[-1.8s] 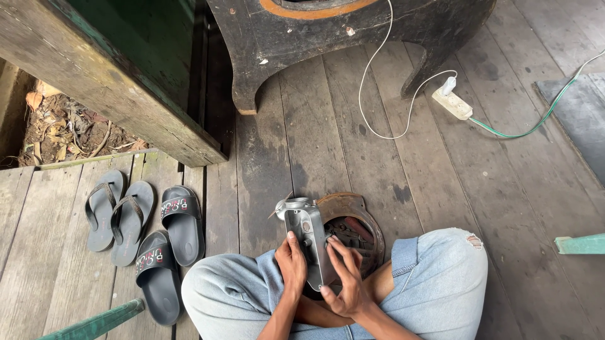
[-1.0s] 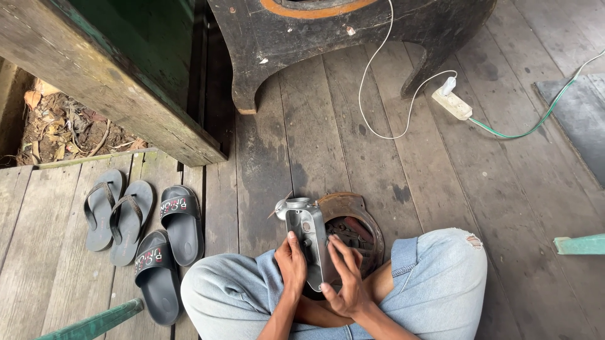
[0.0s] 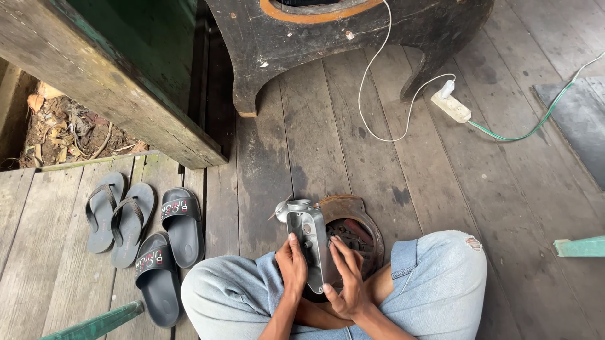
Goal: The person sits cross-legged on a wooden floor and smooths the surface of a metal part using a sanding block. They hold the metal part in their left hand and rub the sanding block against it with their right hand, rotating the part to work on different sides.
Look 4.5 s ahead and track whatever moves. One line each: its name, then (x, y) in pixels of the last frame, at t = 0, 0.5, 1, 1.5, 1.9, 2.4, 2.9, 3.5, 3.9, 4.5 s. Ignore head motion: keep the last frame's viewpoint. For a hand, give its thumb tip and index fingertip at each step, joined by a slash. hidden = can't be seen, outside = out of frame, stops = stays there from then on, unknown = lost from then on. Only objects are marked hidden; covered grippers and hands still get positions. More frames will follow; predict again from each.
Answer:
gray cast metal housing: (312, 246) (311, 245) (310, 244) (308, 244) (306, 243) (305, 243) (305, 243) (305, 242) (309, 246) (322, 252)
left hand: (293, 236)/(302, 253) (292, 236)/(301, 253) (291, 236)/(298, 255) (290, 236)/(299, 253) (288, 236)/(300, 251) (286, 236)/(297, 252) (286, 236)/(297, 253) (287, 236)/(298, 252) (291, 236)/(302, 254) (307, 238)/(317, 256)
right hand: (325, 285)/(329, 244) (322, 293)/(326, 248) (322, 289)/(326, 247) (320, 293)/(326, 247) (321, 294)/(327, 247) (317, 303)/(319, 256) (319, 294)/(324, 250) (320, 293)/(323, 251) (320, 296)/(321, 255) (325, 300)/(318, 263)

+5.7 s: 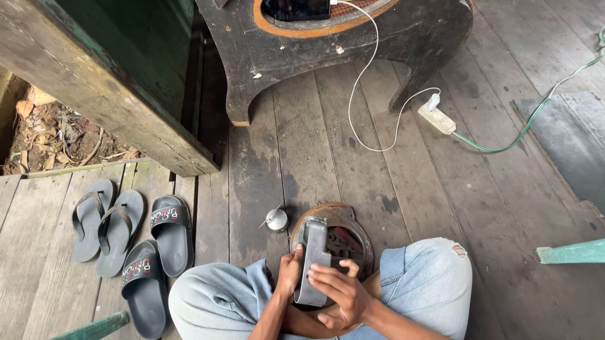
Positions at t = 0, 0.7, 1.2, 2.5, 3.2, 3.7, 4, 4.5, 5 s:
small gray sanding block: hidden hidden (323, 254) hidden hidden (326, 242) (326, 243) (330, 237) hidden
left hand: (299, 248)/(309, 261) (296, 247)/(307, 261) (297, 246)/(307, 260) (300, 249)/(308, 264) (305, 250)/(312, 268) (306, 251)/(311, 270) (305, 250)/(311, 270) (305, 250)/(309, 274) (301, 250)/(308, 269)
right hand: (321, 315)/(307, 283) (321, 299)/(312, 265) (319, 301)/(310, 268) (322, 319)/(308, 278) (325, 314)/(313, 269) (326, 298)/(320, 250) (324, 298)/(320, 250) (323, 292)/(322, 244) (324, 298)/(317, 256)

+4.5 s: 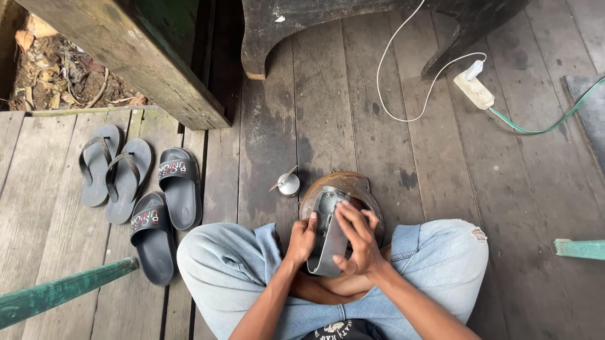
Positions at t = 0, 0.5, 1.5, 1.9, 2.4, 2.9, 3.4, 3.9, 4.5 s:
gray cast metal housing: (327, 231) (323, 228) (316, 220) (314, 219) (307, 216) stops
left hand: (313, 214)/(315, 238) (309, 213)/(314, 232) (298, 207)/(304, 229) (296, 206)/(304, 227) (288, 208)/(302, 216) stops
right hand: (331, 258)/(333, 211) (332, 264)/(327, 222) (332, 275)/(322, 239) (328, 286)/(319, 243) (326, 272)/(320, 234) (325, 278)/(320, 234) (328, 286)/(318, 242) (326, 278)/(318, 242) (324, 278)/(319, 236)

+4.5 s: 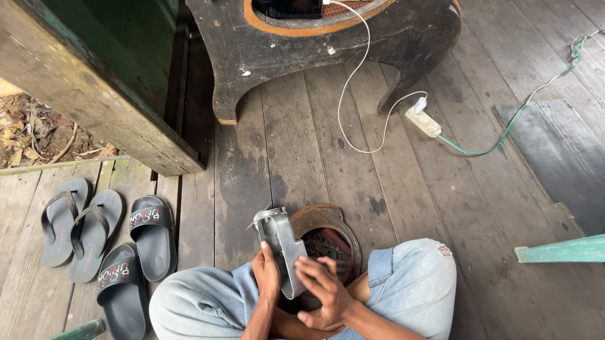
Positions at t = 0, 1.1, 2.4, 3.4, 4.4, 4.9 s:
right hand: (301, 313)/(293, 271) (301, 313)/(295, 270) (303, 305)/(297, 266) (303, 323)/(291, 286) (302, 308)/(296, 269) (301, 327)/(288, 288)

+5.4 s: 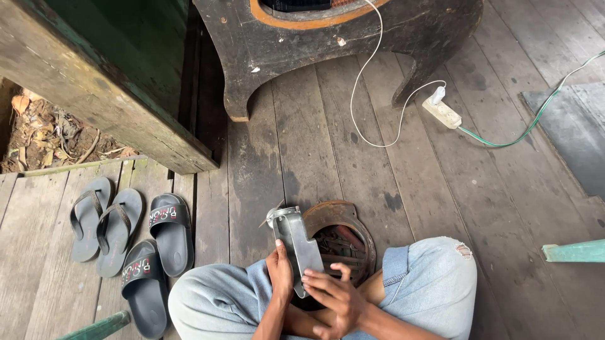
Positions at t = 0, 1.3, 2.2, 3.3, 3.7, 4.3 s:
right hand: (315, 327)/(301, 290) (316, 324)/(304, 286) (315, 322)/(304, 286) (312, 313)/(304, 274) (316, 295)/(311, 261) (301, 285)/(306, 244)

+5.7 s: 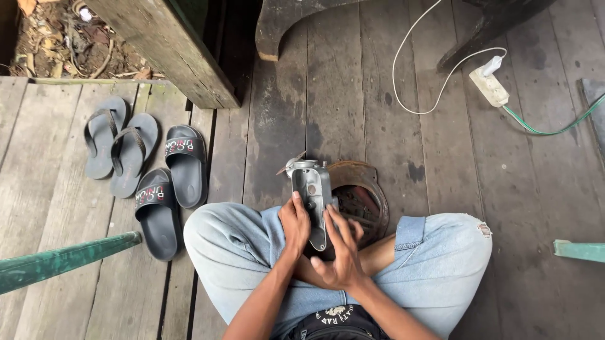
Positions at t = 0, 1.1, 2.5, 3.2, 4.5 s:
right hand: (313, 259)/(325, 211) (315, 289)/(324, 233) (324, 273)/(332, 229) (329, 238)/(336, 202) (338, 249)/(341, 210)

